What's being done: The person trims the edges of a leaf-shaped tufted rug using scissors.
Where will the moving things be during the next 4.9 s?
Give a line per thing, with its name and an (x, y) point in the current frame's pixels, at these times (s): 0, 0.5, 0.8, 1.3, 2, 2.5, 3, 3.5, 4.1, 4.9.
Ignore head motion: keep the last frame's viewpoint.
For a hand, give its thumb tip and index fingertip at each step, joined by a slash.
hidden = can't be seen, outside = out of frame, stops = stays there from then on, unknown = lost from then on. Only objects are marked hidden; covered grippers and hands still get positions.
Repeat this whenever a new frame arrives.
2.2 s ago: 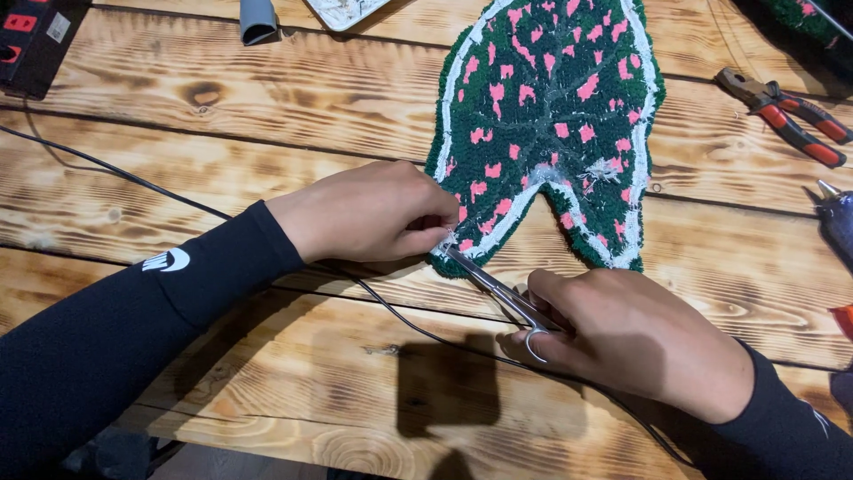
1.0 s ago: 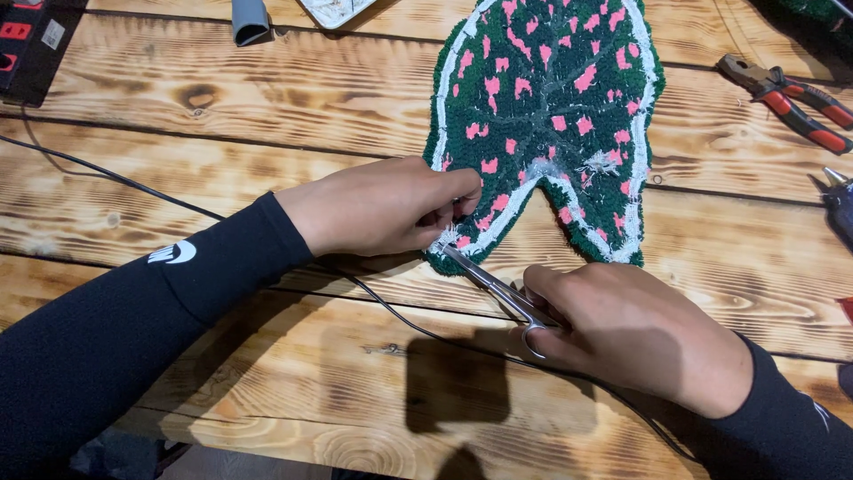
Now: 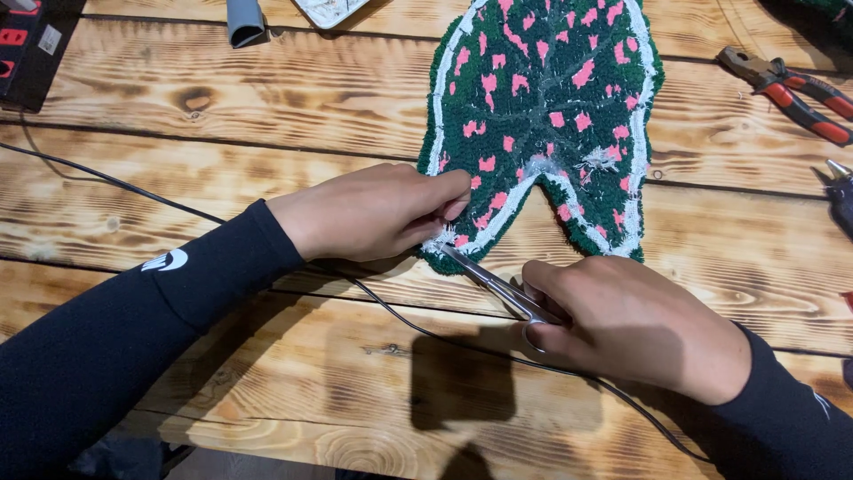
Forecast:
metal scissors: (500, 287) (501, 288) (502, 287) (524, 281) (519, 279) (522, 283) (509, 284) (502, 284) (524, 280) (534, 261)
white fabric scrap: (445, 233) (450, 234) (452, 233) (463, 198) (448, 199) (447, 208) stops
left hand: (441, 232)/(443, 213) (445, 232)/(441, 213) (442, 233)/(442, 211) (451, 196)/(458, 175) (449, 192)/(458, 182) (437, 252)/(434, 236) (437, 241)/(420, 236) (439, 239)/(421, 234) (455, 192)/(442, 196) (426, 201)/(450, 189)
right hand: (534, 332)/(546, 300) (517, 332)/(543, 303) (515, 330)/(541, 304) (550, 338)/(573, 297) (547, 337)/(572, 298) (555, 342)/(579, 294) (542, 342)/(572, 303) (523, 333)/(563, 305) (544, 345)/(592, 309) (556, 318)/(581, 285)

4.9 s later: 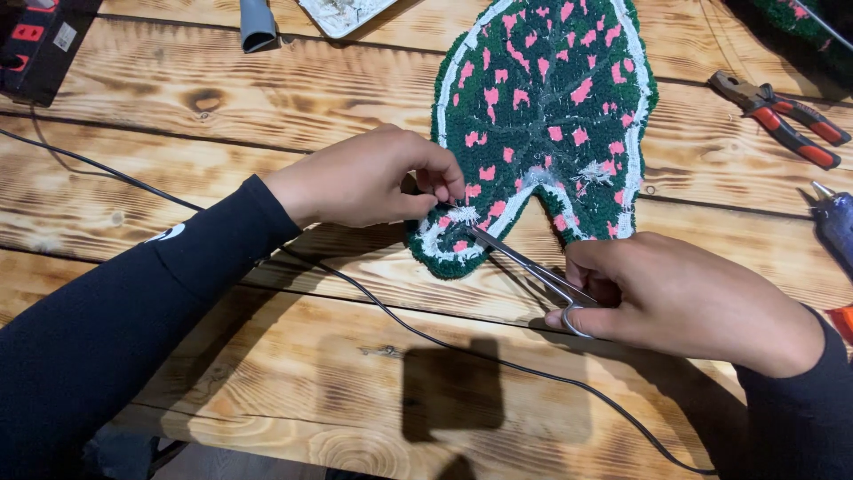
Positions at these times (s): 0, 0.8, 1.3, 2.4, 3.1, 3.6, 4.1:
metal scissors: (536, 269) (515, 293) (510, 298) (507, 298) (505, 297) (502, 293) (500, 292)
left hand: (432, 207)/(456, 196) (456, 249)/(453, 243) (458, 246)/(457, 241) (460, 241)/(456, 239) (459, 239)/(455, 236) stops
right hand: (556, 325)/(581, 294) (541, 350)/(578, 321) (532, 353)/(588, 337) (527, 350)/(546, 330) (532, 344)/(545, 321) (516, 341)/(537, 318) (512, 339)/(538, 317)

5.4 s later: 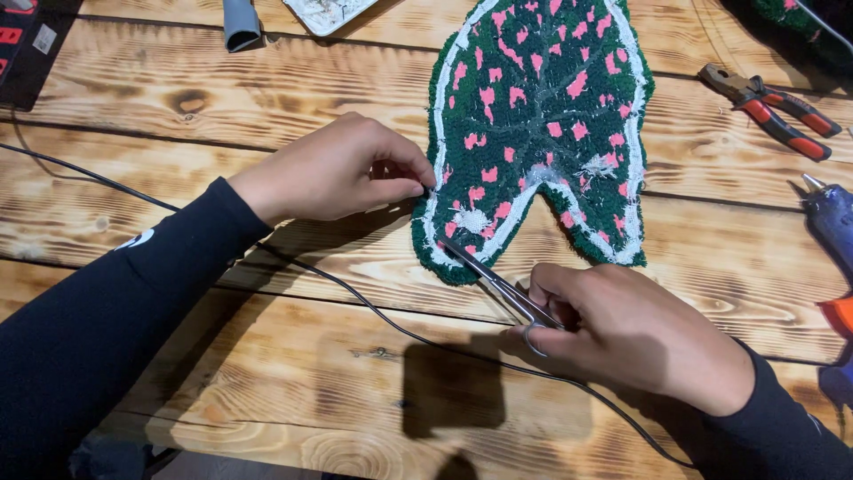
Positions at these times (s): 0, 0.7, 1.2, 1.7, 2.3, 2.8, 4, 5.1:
metal scissors: (504, 287) (582, 255) (668, 223) (699, 216) (690, 208) (690, 191) (643, 111) (659, 197)
green leaf rug with white border: (538, 123) (538, 123) (538, 123) (538, 123) (538, 123) (538, 123) (533, 117) (397, 193)
white fabric scrap: (471, 220) (466, 235) (532, 159) (593, 169) (576, 134) outside hidden hidden
white thread clump: (597, 167) (597, 167) (597, 167) (598, 173) (576, 141) outside hidden hidden
left hand: (417, 190)/(430, 181) (461, 235)/(455, 231) (530, 161)/(522, 153) (574, 196)/(606, 159) (581, 133)/(573, 128) outside (454, 41)/(438, 46) (452, 94)/(462, 97)
right hand: (523, 337)/(544, 307) (613, 316)/(637, 300) (692, 283)/(711, 267) (716, 285)/(743, 271) (688, 273)/(737, 281) (668, 249)/(722, 260) (626, 158)/(646, 154) (665, 244)/(676, 223)

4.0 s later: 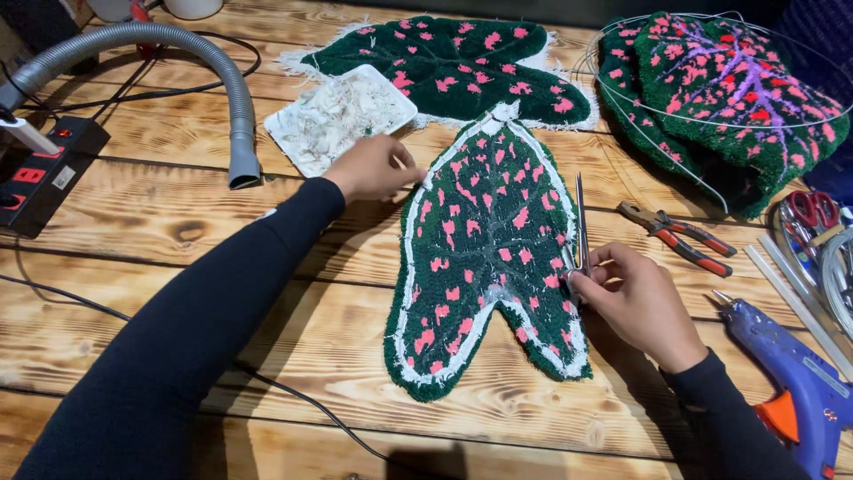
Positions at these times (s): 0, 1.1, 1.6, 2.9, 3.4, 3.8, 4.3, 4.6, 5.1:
metal scissors: (581, 240) (601, 321) (622, 342) (607, 333) (609, 328) (606, 333) (605, 336) (611, 332) (607, 327)
green leaf rug with white border: (490, 244) (368, 317) (349, 311) (343, 317) (340, 313) (338, 312) stops
left hand: (422, 175)/(408, 177) (419, 226)/(429, 225) (543, 333)/(536, 312) (540, 314)/(533, 308) (536, 316)/(529, 306) (533, 314)/(525, 306) stops
right hand: (572, 280)/(589, 275) (612, 366)/(619, 345) (658, 392)/(670, 362) (648, 368)/(647, 338) (656, 360)/(646, 346) (642, 371)/(653, 350) (646, 367)/(645, 349) (656, 369)/(655, 346) (659, 356)/(662, 342)

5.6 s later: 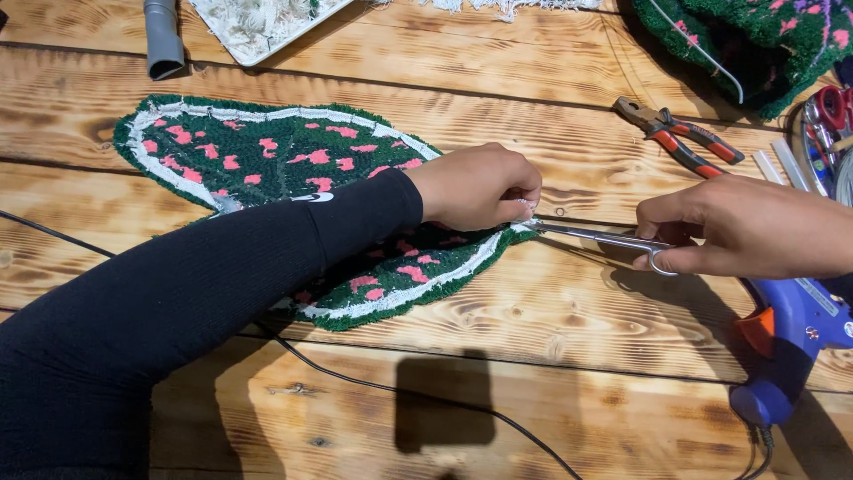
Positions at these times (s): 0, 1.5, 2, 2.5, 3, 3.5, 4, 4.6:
metal scissors: (606, 239) (595, 248) (592, 248) (587, 249) (583, 246) (579, 242) (565, 231) (567, 235)
left hand: (528, 214)/(519, 207) (533, 216)/(522, 209) (526, 217)/(523, 206) (530, 210)/(523, 203) (529, 211)/(524, 205) (526, 203)/(519, 200) (519, 201)/(514, 199) (462, 224)/(448, 195)
right hand: (647, 273)/(652, 256) (634, 283)/(661, 265) (633, 285)/(650, 263) (634, 294)/(654, 268) (622, 291)/(643, 269) (625, 288)/(634, 258) (639, 272)/(623, 251) (623, 277)/(633, 252)

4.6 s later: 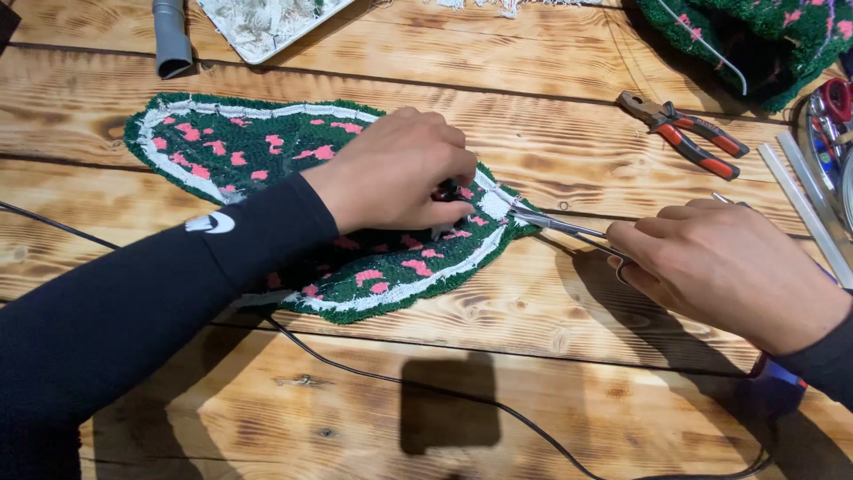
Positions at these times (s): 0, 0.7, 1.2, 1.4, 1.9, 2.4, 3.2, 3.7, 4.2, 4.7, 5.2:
metal scissors: (570, 229) (570, 231) (562, 230) (554, 225) (566, 227) (562, 229) (554, 232) (553, 231) (554, 232) (554, 233) (548, 227)
left hand: (462, 218)/(448, 189) (499, 218)/(493, 209) (509, 193)/(497, 186) (498, 214)/(502, 195) (497, 214)/(491, 206) (497, 220)/(494, 209) (495, 219)/(491, 209) (494, 215)/(490, 208) stops
right hand: (627, 273)/(638, 247) (632, 274)/(633, 247) (623, 280)/(612, 238) (624, 274)/(613, 232) (635, 266)/(628, 246) (634, 276)/(615, 250) (618, 284)/(600, 262) (619, 284)/(602, 259) (618, 284)/(604, 261) (612, 283)/(604, 264) (604, 277)/(596, 260)

